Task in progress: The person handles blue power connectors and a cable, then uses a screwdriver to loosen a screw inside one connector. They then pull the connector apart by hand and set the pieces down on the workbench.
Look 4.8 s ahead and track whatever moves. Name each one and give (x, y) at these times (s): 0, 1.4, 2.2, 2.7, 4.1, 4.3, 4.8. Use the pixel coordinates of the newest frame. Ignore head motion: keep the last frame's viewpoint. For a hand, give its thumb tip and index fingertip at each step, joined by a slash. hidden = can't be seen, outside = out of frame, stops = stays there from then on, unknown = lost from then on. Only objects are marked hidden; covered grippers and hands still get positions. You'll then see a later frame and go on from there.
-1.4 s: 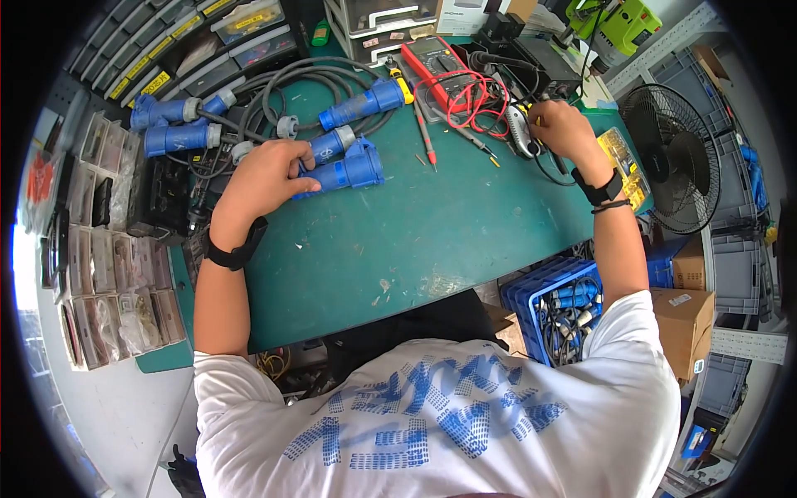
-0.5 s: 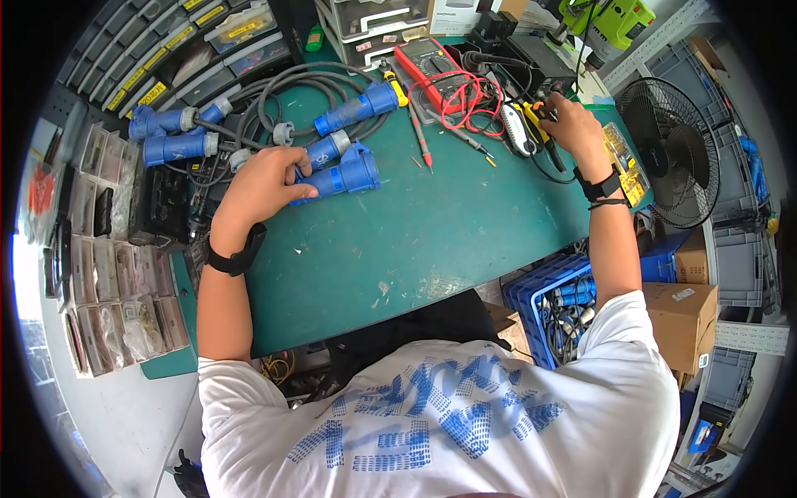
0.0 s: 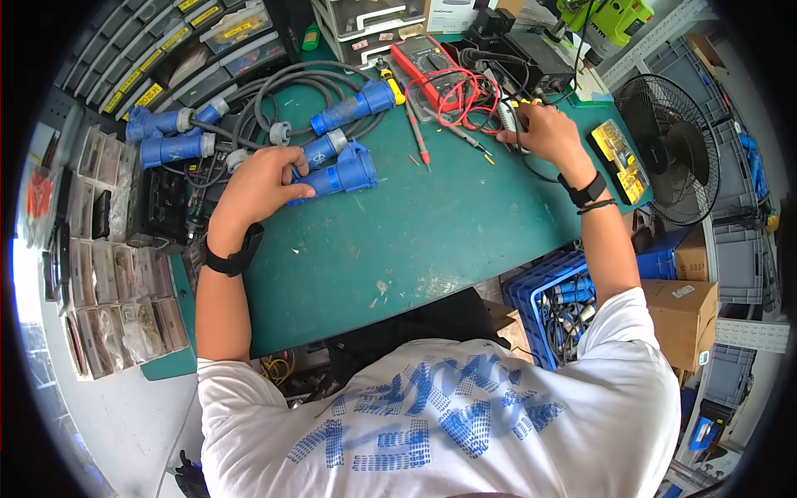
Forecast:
orange and black screwdriver: hidden hidden (558, 114) (566, 112) (537, 108) (532, 105) hidden
right hand: (506, 131)/(523, 123) (508, 138)/(528, 135) (555, 119)/(565, 112) (567, 102)/(564, 100) (533, 127)/(543, 118) (524, 129)/(535, 121) (497, 128)/(519, 122)

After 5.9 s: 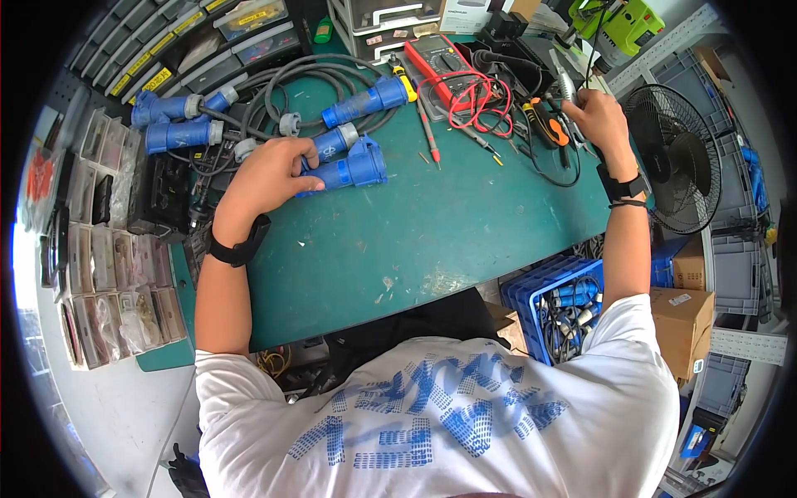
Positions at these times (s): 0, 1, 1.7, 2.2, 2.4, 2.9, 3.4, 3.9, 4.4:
blue power connector with hinged lid: (347, 169) (347, 169) (347, 169) (347, 169) (347, 169) (347, 169) (347, 169) (355, 163) (353, 150)
green and yellow screwdriver: hidden hidden hidden (256, 189) (256, 189) (258, 180) (220, 126) (403, 57) (376, 71)
white-handled metal tool: (567, 90) hidden (555, 107) stops
left hand: (317, 188)/(307, 167) (317, 189)/(307, 168) (312, 187)/(306, 165) (207, 109)/(205, 102) (205, 141)/(201, 136) (257, 205)/(246, 188) (233, 149)/(228, 109) (363, 179)/(365, 130) (359, 176)/(358, 112)
right hand: (564, 104)/(579, 107) (543, 106)/(559, 101) (526, 109)/(521, 102) (548, 51)/(556, 53) (513, 33)/(523, 35) (410, 81)/(419, 74) (326, 117)/(326, 93) (381, 58)/(384, 49) (354, 105)/(361, 77)

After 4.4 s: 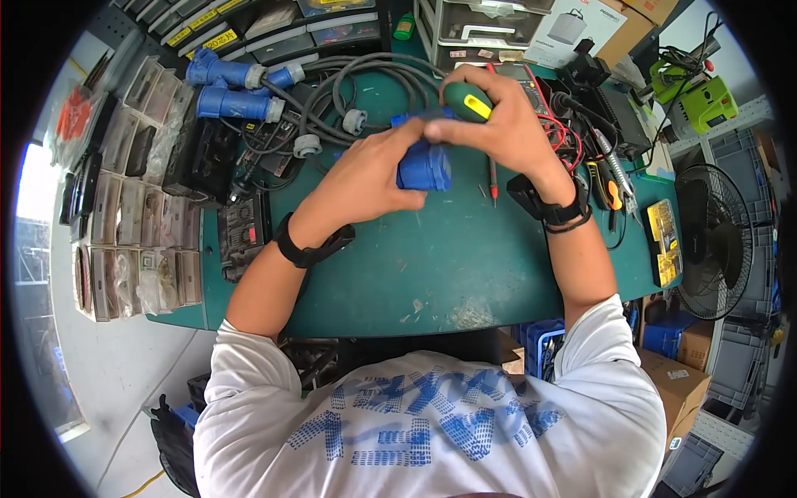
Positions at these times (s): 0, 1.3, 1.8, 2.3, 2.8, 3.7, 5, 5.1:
blue power connector with hinged lid: (416, 167) (420, 174) (404, 176) (406, 168) (404, 168) (397, 148) (388, 136) (390, 138)
green and yellow screwdriver: (466, 103) (511, 93) (582, 137) (532, 199) (501, 207) (517, 158) (461, 106) (463, 106)
left hand: (418, 200)/(432, 134) (429, 198)/(466, 137) (432, 172)/(454, 108) (434, 162)/(434, 88) (438, 162)/(425, 86) (426, 149)/(419, 63) (376, 156)/(402, 77) (381, 161)/(408, 83)
right hand: (434, 131)/(446, 101) (476, 111)/(458, 94) (651, 138)/(595, 78) (514, 259)/(547, 166) (486, 250)/(498, 187) (500, 199)/(494, 120) (484, 77)/(479, 94) (481, 83)/(483, 94)

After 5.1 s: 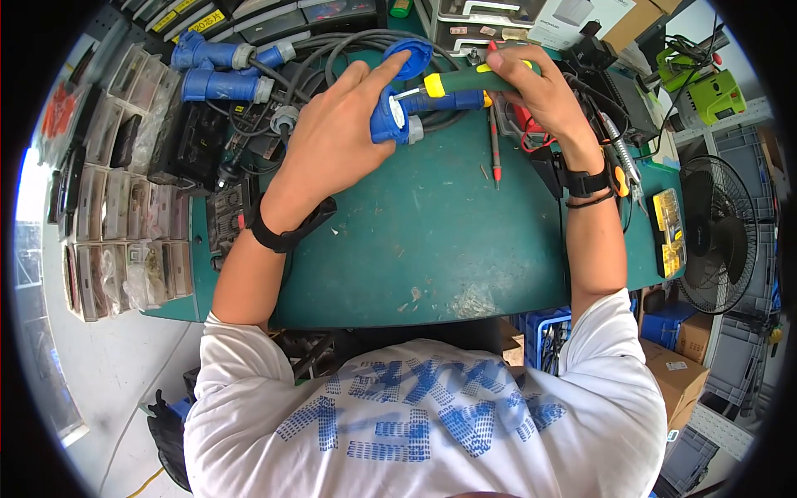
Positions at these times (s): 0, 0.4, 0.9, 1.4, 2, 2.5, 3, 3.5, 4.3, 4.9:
green and yellow screwdriver: (466, 81) (468, 86) (468, 93) (468, 102) (461, 98) (451, 96) (449, 96) (459, 97) (449, 100) (451, 96)
left hand: (376, 139)/(406, 56) (392, 132)/(411, 80) (391, 124)/(396, 97) (386, 125)/(400, 96) (388, 130)/(404, 96) (379, 133)/(397, 93) (380, 136)/(392, 94) (385, 135)/(401, 91) (377, 139)/(391, 97) (380, 139)/(391, 95)
right hand: (486, 56)/(487, 69) (484, 90)/(480, 77) (494, 79)/(474, 105) (482, 91)/(471, 109) (472, 112)/(466, 98) (462, 82)/(470, 100) (452, 81)/(468, 91) (490, 53)/(495, 112) (469, 83)/(469, 88) (468, 89)/(462, 85)

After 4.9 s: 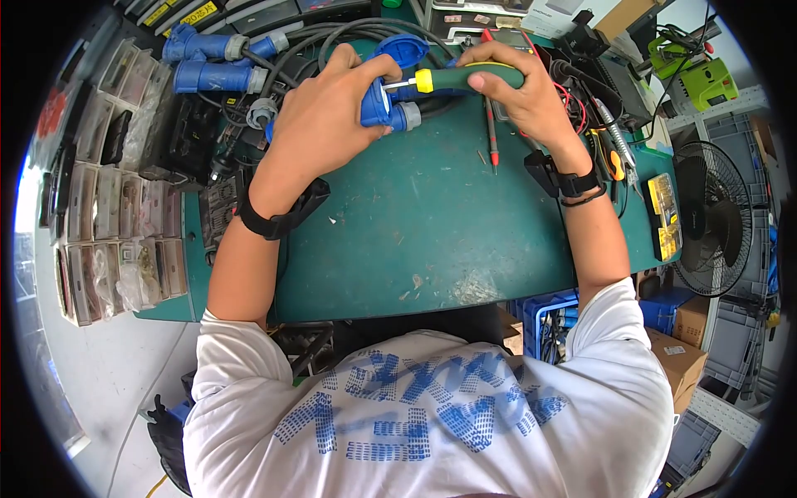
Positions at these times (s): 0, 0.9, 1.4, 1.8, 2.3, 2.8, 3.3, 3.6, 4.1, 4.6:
right hand: (468, 72)/(461, 69) (472, 78)/(462, 77) (491, 58)/(471, 56) (485, 51)/(478, 48) (483, 48)/(474, 52) (472, 63)/(468, 60) (476, 69)/(477, 86) (475, 55)/(465, 57) (474, 60)/(471, 63) (488, 57)/(479, 61)

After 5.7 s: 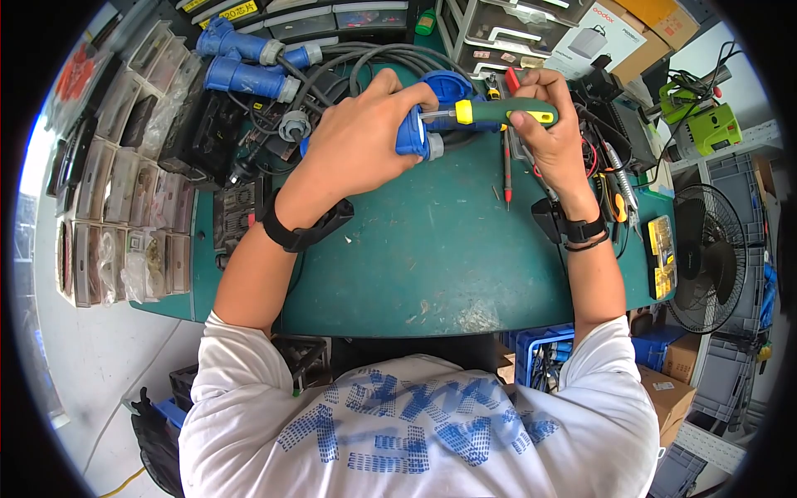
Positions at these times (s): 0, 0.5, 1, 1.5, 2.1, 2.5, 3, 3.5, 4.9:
right hand: (514, 99)/(511, 81) (504, 110)/(498, 122) (512, 103)/(505, 101) (516, 98)/(508, 95) (507, 106)/(506, 89) (510, 107)/(500, 107) (512, 99)/(504, 89) (514, 100)/(510, 86) (518, 99)/(523, 76)

